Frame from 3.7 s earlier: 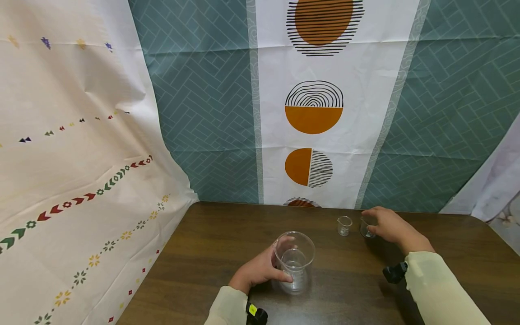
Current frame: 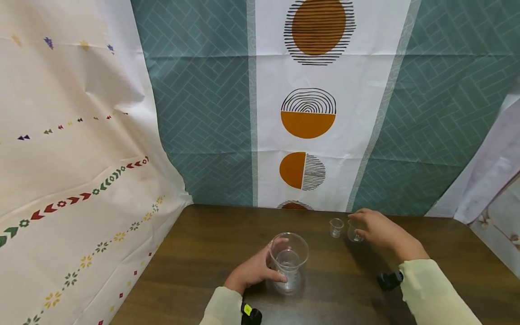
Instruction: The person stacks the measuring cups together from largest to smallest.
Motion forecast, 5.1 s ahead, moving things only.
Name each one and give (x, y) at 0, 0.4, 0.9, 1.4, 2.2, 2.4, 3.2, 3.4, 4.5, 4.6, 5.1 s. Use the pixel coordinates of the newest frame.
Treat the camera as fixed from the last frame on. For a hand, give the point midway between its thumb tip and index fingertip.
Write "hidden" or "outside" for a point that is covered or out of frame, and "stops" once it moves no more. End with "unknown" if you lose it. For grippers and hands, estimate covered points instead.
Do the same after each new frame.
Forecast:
small clear glass measuring cup: (356, 230) (355, 231) (354, 232) (352, 232) (349, 232) (349, 232) (347, 235) (347, 235) (342, 237) stops
right hand: (350, 226) (350, 225) (348, 229) (347, 228) (344, 228) (343, 228) (341, 230) (340, 231) (334, 233) stops

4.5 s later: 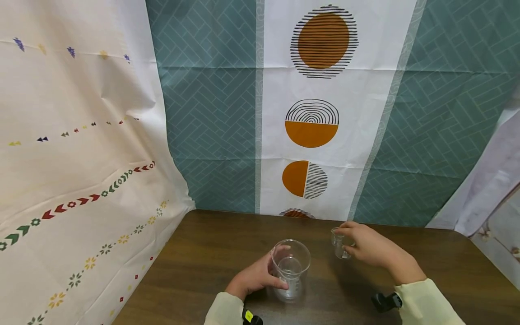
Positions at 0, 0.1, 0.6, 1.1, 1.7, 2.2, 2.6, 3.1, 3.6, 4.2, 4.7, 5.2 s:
small clear glass measuring cup: (344, 246) (343, 246) (341, 246) (339, 246) (338, 246) (336, 247) (334, 247) (331, 247) (331, 247) (329, 244) (325, 242) (324, 241)
right hand: (336, 241) (336, 242) (334, 241) (331, 243) (330, 242) (329, 244) (326, 242) (324, 243) (324, 243) (321, 240) (317, 238) (316, 238)

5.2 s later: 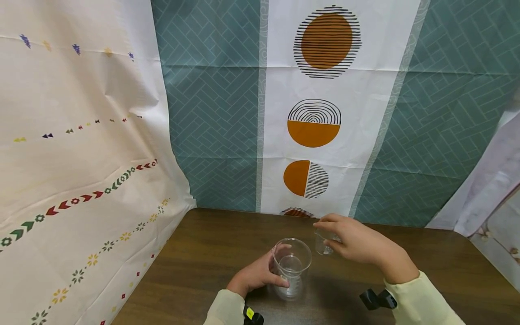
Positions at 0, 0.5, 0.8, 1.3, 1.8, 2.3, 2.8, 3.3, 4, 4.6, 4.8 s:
small clear glass measuring cup: (325, 240) (322, 241) (319, 242) (316, 243) (312, 244) (307, 245) (303, 247) (298, 251) (294, 256) stops
right hand: (317, 236) (315, 237) (312, 238) (308, 239) (304, 240) unknown

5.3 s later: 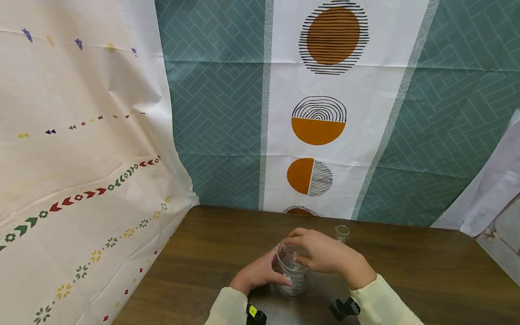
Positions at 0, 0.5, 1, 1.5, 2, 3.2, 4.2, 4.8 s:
small clear glass measuring cup: (293, 257) (293, 258) (293, 259) (293, 261) (293, 262) (292, 265) stops

